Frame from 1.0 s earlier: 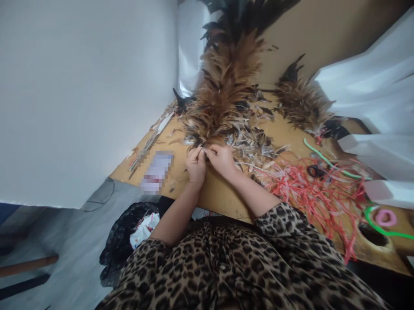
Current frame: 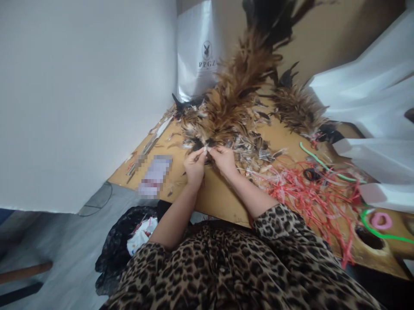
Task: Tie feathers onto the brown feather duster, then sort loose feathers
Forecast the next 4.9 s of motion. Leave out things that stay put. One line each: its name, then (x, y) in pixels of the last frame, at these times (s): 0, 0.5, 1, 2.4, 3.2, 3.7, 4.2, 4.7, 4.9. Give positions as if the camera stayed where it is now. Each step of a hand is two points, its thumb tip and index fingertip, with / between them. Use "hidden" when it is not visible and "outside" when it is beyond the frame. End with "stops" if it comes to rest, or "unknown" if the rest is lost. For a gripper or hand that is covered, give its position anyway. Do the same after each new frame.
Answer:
large brown feather duster with black tip: (241, 77) (230, 77) (229, 75) (226, 76) (223, 68) (239, 77) (239, 73) (226, 78) (214, 77)
white binding strip: hidden hidden hidden (249, 170) hidden hidden hidden (252, 172) (213, 153)
right hand: (208, 148)/(210, 155) (212, 145)/(218, 150) (212, 147)/(215, 153) (207, 149)/(210, 153) (212, 151)/(213, 157) (205, 150)/(208, 153) (215, 151)/(217, 153) (208, 150)/(212, 157) (211, 152)/(214, 158)

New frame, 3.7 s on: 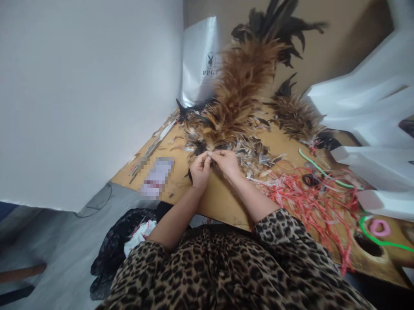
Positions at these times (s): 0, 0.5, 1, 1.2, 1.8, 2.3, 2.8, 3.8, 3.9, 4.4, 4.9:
large brown feather duster with black tip: (241, 86) (241, 82) (229, 86) (218, 85) (198, 84) (187, 82) (187, 85) (188, 86) (188, 86) (191, 93) (198, 95)
white binding strip: hidden hidden (252, 175) (215, 156) (223, 161) (221, 159) (219, 159) (220, 159) (220, 159) (221, 160) hidden
small brown and white feather tuft: hidden hidden hidden hidden hidden hidden hidden hidden (222, 125) (228, 122) (207, 143)
left hand: (210, 158)/(210, 152) (208, 153)/(215, 154) (212, 157)/(212, 155) (210, 156)/(210, 157) (203, 153)/(203, 151) (198, 151)/(199, 150) (198, 151)/(199, 150) (199, 152)/(200, 151) (199, 151)/(200, 151) (199, 151)/(200, 152) (203, 152)/(204, 153)
right hand: (207, 152)/(210, 156) (217, 154)/(218, 156) (211, 153)/(213, 160) (213, 155)/(215, 161) (242, 144)/(242, 145) (225, 135)/(223, 137) (222, 132)/(223, 134) unknown

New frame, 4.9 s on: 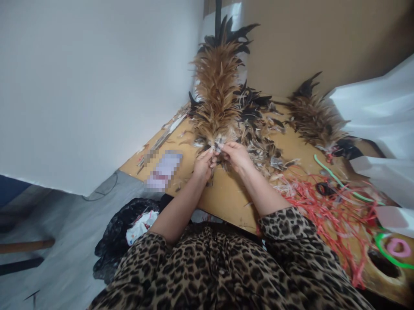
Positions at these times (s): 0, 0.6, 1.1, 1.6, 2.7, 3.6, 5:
large brown feather duster with black tip: (217, 88) (225, 88) (226, 87) (234, 86) (249, 84) (215, 89) (211, 91)
right hand: (218, 144)/(224, 150) (218, 145)/(223, 151) (217, 146)/(222, 151) (218, 146)/(222, 150) (218, 149)/(221, 152) (234, 135)/(239, 132) (251, 128)/(256, 118)

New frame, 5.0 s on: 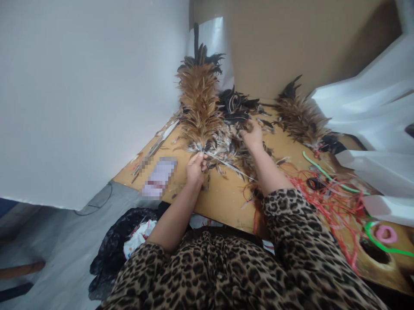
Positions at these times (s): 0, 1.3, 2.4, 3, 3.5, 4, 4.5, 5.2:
large brown feather duster with black tip: (200, 98) (206, 95) (233, 89) (207, 89) (240, 90) (241, 82) (222, 87) (241, 88)
small dark and white feather tuft: (245, 127) (206, 148) hidden hidden hidden hidden hidden hidden
left hand: (204, 152)/(205, 156) (206, 153)/(207, 154) (209, 156)/(208, 150) (203, 151)/(206, 154) (206, 156)/(206, 150) (211, 156)/(209, 150) (212, 155)/(215, 159) (206, 156)/(209, 155)
right hand: (241, 130)/(245, 121) (210, 147)/(215, 151) (207, 149)/(213, 153) (208, 153)/(212, 151) (204, 152)/(212, 159) (210, 150)/(214, 150) (212, 155)/(217, 157) (208, 151)/(212, 156)

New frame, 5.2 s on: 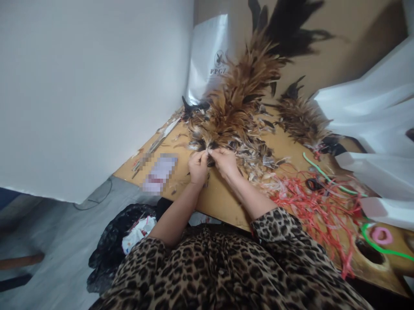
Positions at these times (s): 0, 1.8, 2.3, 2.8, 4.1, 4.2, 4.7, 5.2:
large brown feather duster with black tip: (245, 86) (234, 85) (247, 84) (248, 92) (262, 87) (264, 81) (255, 77) (253, 87)
left hand: (207, 153)/(210, 153) (207, 154)/(210, 154) (209, 156)/(211, 153) (207, 154)/(209, 150) (217, 158)/(217, 158) (219, 159)/(219, 161) (217, 160)/(222, 164) (214, 157)/(215, 153)
right hand: (209, 149)/(213, 154) (208, 153)/(207, 156) (210, 150)/(213, 156) (207, 151)/(211, 157) (215, 152)/(218, 158) (217, 152)/(220, 158) (219, 156)/(221, 163) (215, 152)/(216, 154)

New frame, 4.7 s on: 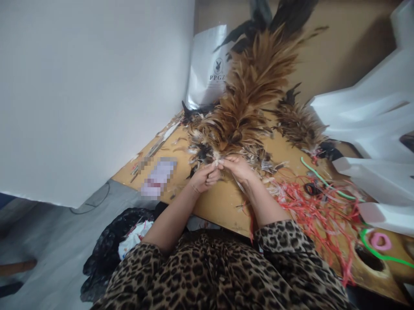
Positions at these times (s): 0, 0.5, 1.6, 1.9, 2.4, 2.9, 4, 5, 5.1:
large brown feather duster with black tip: (252, 84) (251, 94) (241, 91) (265, 83) (224, 81) (227, 84) (272, 91) (253, 83) (258, 77)
left hand: (216, 165)/(221, 168) (213, 161)/(214, 157) (220, 172)/(226, 173) (222, 168)/(221, 168) (223, 169)/(222, 168) (225, 174)/(229, 173) (225, 172)/(225, 170) stops
right hand: (218, 161)/(220, 167) (214, 157)/(215, 158) (221, 162)/(223, 165) (219, 159)/(219, 164) (218, 159)/(219, 161) (223, 161)/(222, 162) (223, 162)/(222, 165) stops

